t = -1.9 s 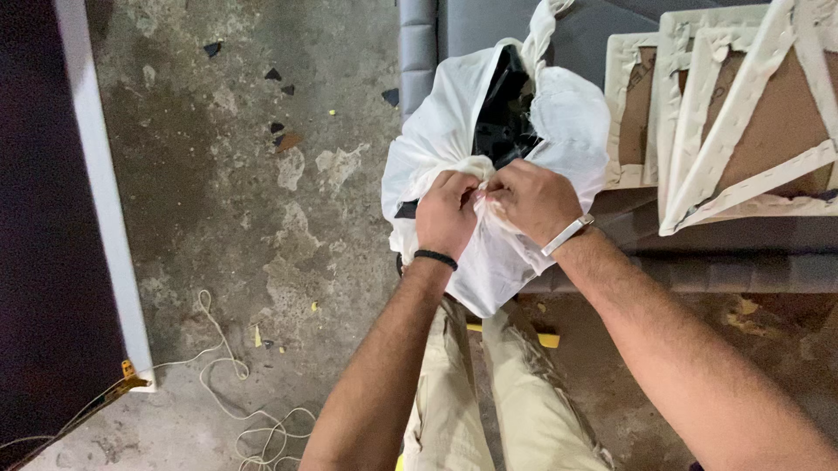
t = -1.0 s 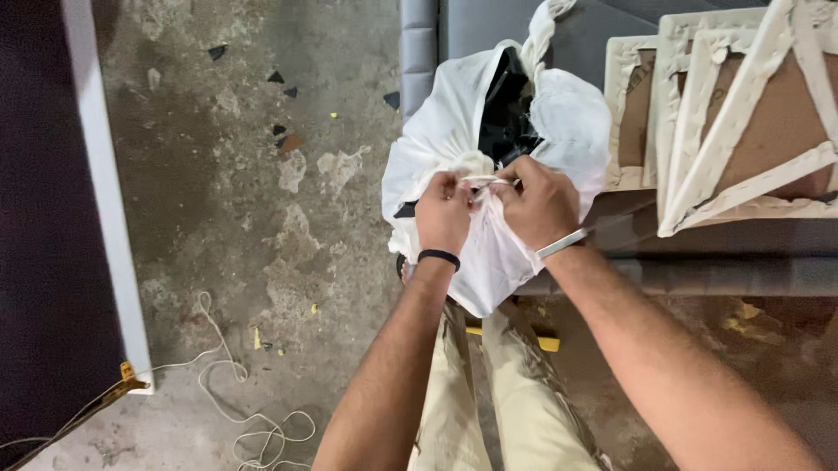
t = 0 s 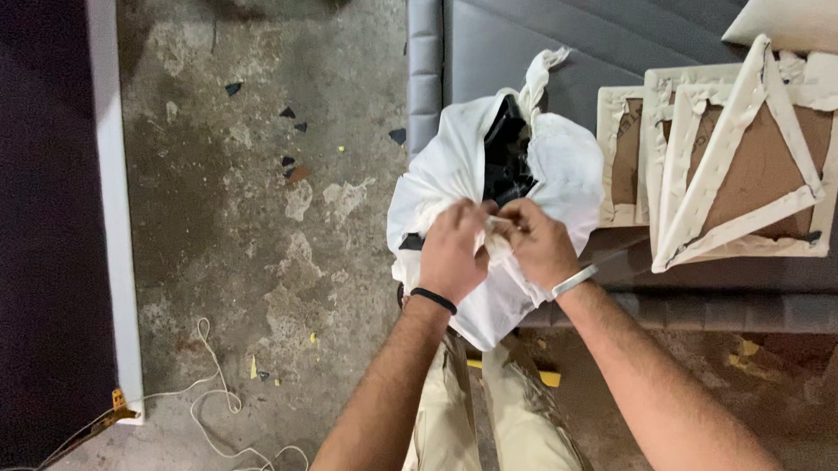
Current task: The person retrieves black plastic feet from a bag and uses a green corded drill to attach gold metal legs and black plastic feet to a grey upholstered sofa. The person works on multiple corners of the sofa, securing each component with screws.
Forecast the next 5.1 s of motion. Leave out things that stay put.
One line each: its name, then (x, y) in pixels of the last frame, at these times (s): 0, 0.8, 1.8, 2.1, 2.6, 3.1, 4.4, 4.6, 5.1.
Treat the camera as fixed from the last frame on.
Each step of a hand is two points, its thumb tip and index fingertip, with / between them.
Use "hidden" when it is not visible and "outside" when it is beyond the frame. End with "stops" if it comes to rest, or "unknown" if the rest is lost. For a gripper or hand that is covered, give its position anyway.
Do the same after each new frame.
white cloth bag: (495, 216) (493, 214) (475, 204) (484, 205) (484, 212) (484, 212) hidden hidden hidden
black plastic sofa foot: hidden hidden (560, 199) (609, 208) (545, 240) (328, 334) outside outside outside
left hand: (477, 245)/(484, 215) (462, 222)/(451, 210) (385, 216)/(356, 198) (470, 239)/(455, 214) (519, 257)/(484, 222) (353, 364)/(327, 333) outside outside outside
right hand: (501, 221)/(500, 218) (472, 260)/(505, 213) (541, 212)/(592, 185) (660, 212)/(639, 205) (583, 263)/(579, 226) (356, 373)/(351, 321) outside outside outside

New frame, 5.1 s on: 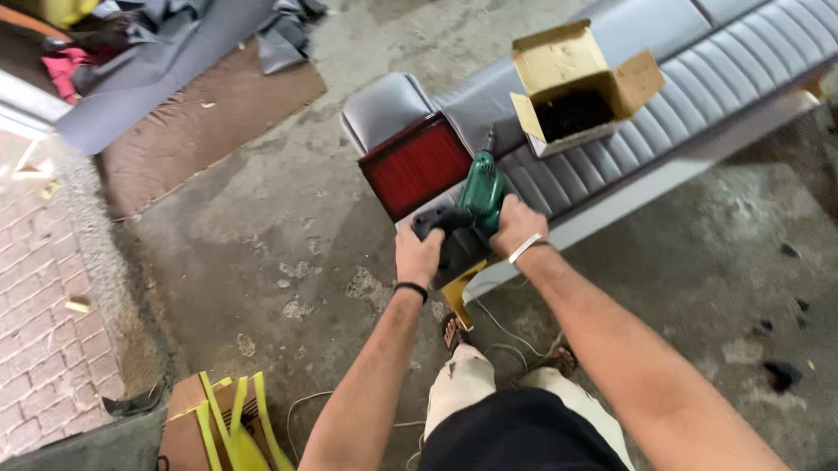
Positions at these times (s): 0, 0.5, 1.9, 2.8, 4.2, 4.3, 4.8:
black plastic sofa foot: (439, 224) (444, 209) (435, 201) stops
green corded drill: (482, 191) (532, 279) (521, 317) (527, 314) (516, 315) (517, 311) (519, 307)
left hand: (439, 229)/(417, 222) (451, 223)/(409, 203) (451, 276)/(437, 233) (448, 275)/(438, 233) (452, 275)/(433, 253) (453, 272)/(433, 252) (454, 266)/(436, 243)
right hand: (496, 233)/(509, 208) (537, 321)/(552, 292) (518, 343)/(524, 318) (522, 338)/(524, 315) (513, 324)/(516, 315) (514, 320)/(517, 311) (516, 316)/(520, 307)

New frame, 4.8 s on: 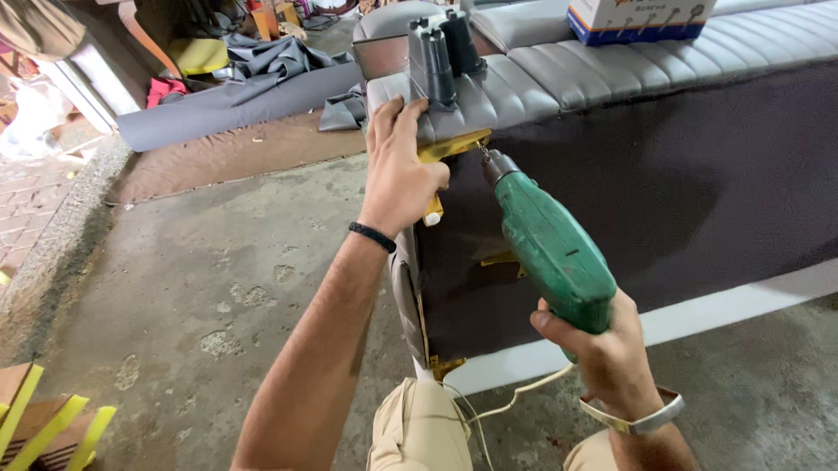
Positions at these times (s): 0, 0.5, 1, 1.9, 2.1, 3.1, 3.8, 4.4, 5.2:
green corded drill: (550, 242) (548, 240) (555, 236) (580, 228) (576, 226) (515, 306) (444, 284) (428, 264) (434, 263)
left hand: (441, 176)/(420, 103) (438, 171)/(418, 95) (440, 168)/(420, 92) (437, 156)/(417, 83) (424, 153)/(407, 94) (413, 222)/(429, 215) (387, 211)/(412, 204) (368, 191)/(394, 178) (378, 183)/(409, 182)
right hand: (539, 316)/(548, 304) (538, 312)/(551, 287) (546, 307)/(557, 274) (581, 310)/(568, 286) (577, 308)/(568, 285) (528, 386)/(522, 341) (453, 347)/(457, 315) (438, 327)/(447, 303) (436, 321)/(445, 294)

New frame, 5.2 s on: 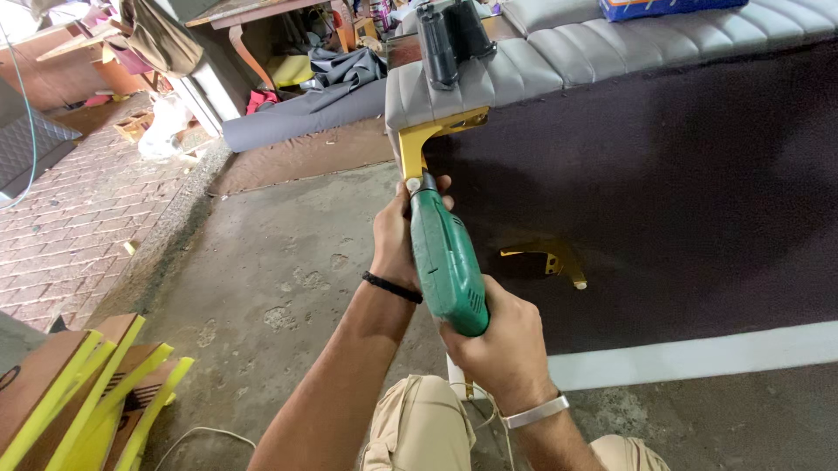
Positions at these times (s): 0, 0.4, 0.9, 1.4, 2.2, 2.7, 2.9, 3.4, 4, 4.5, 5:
green corded drill: (445, 259) (447, 259) (447, 266) (478, 284) (486, 233) (490, 236) (494, 237) (501, 251) (530, 310) (469, 370) (479, 371)
gold metal sofa leg: (420, 136) (420, 136) (420, 136) (420, 136) (420, 136) (419, 140) (419, 139) (418, 138) (390, 209) (338, 315) outside
left hand: (402, 181)/(431, 181) (406, 180)/(443, 180) (400, 179)/(438, 172) (423, 173)/(433, 157) (423, 173)/(401, 167) (427, 176)/(401, 166) (427, 178)/(404, 164) (431, 170)/(410, 158) (421, 219)/(404, 198) (354, 319)/(358, 307) outside
right hand: (442, 316)/(456, 291) (445, 321)/(451, 288) (443, 324)/(454, 297) (480, 355)/(479, 308) (480, 300)/(488, 291) (484, 307)/(493, 294) (488, 306)/(495, 293) (496, 316)/(497, 305) (521, 396)/(519, 366) (480, 441)/(481, 420) (477, 433)/(472, 390)

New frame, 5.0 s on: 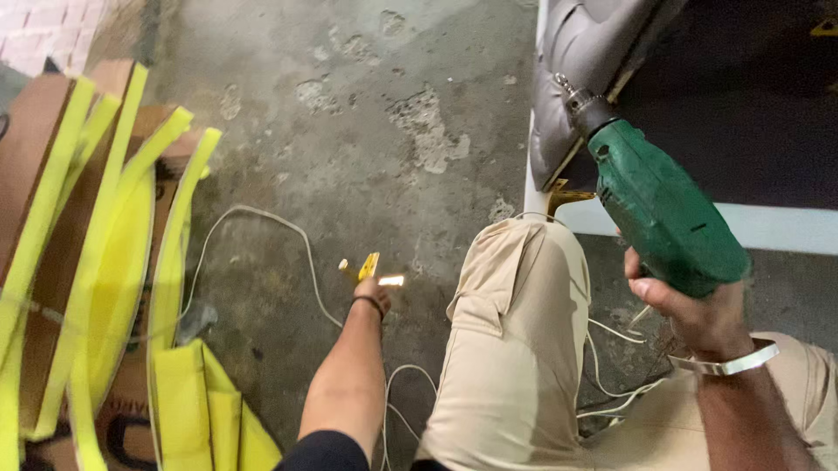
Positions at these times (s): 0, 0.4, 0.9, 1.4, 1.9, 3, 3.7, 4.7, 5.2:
green corded drill: (661, 207) (753, 244) (817, 207) (832, 198) outside outside (822, 239) (802, 219) (808, 220)
gold metal sofa leg: (368, 271) (357, 279) (386, 297) stops
left hand: (373, 272)/(382, 274) (385, 253)/(383, 257) (708, 112)/(703, 118) outside outside (821, 52)/(835, 63) (719, 121)/(743, 117) (810, 112)/(833, 141) (788, 97)/(800, 132)
right hand: (636, 281)/(639, 229) (702, 306)/(711, 260) (739, 272)/(757, 242) (755, 259)/(764, 235) (770, 266)/(785, 232) (772, 282)/(786, 251) (753, 294)/(767, 257) (738, 273)/(756, 237) (735, 267)/(741, 251)

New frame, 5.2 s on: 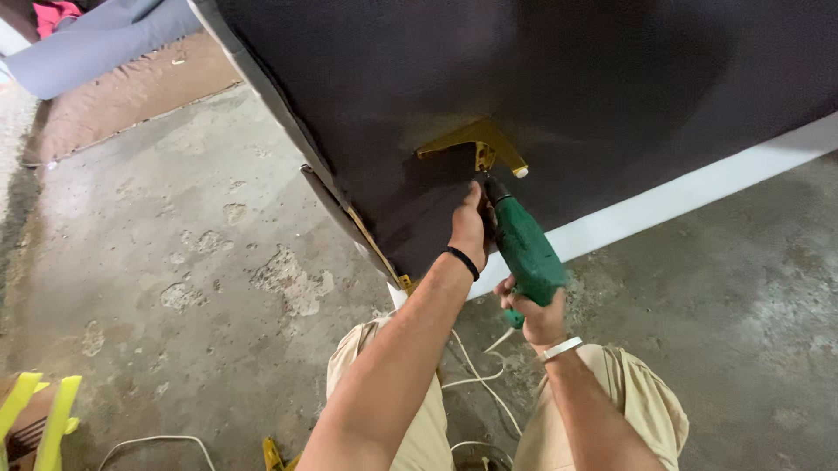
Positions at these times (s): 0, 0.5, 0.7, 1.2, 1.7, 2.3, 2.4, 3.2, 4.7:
green corded drill: (526, 247) (536, 256) (539, 266) (484, 247) (478, 246) (490, 249) (492, 248) (488, 247) (504, 264)
left hand: (474, 184)/(494, 199) (483, 165)/(496, 170) (465, 169)/(477, 175) (421, 168)/(444, 179) (421, 168)/(453, 178) (417, 168)/(436, 179) (416, 159)/(433, 165) (420, 151)/(432, 156) (415, 158)/(431, 162)
right hand: (510, 295)/(507, 283) (522, 305)/(521, 275) (530, 322)/(526, 285) (481, 305)/(475, 283) (475, 302)/(467, 290) (478, 305)/(473, 283) (483, 304)/(479, 275) (476, 305)/(469, 273) (496, 331)/(488, 290)

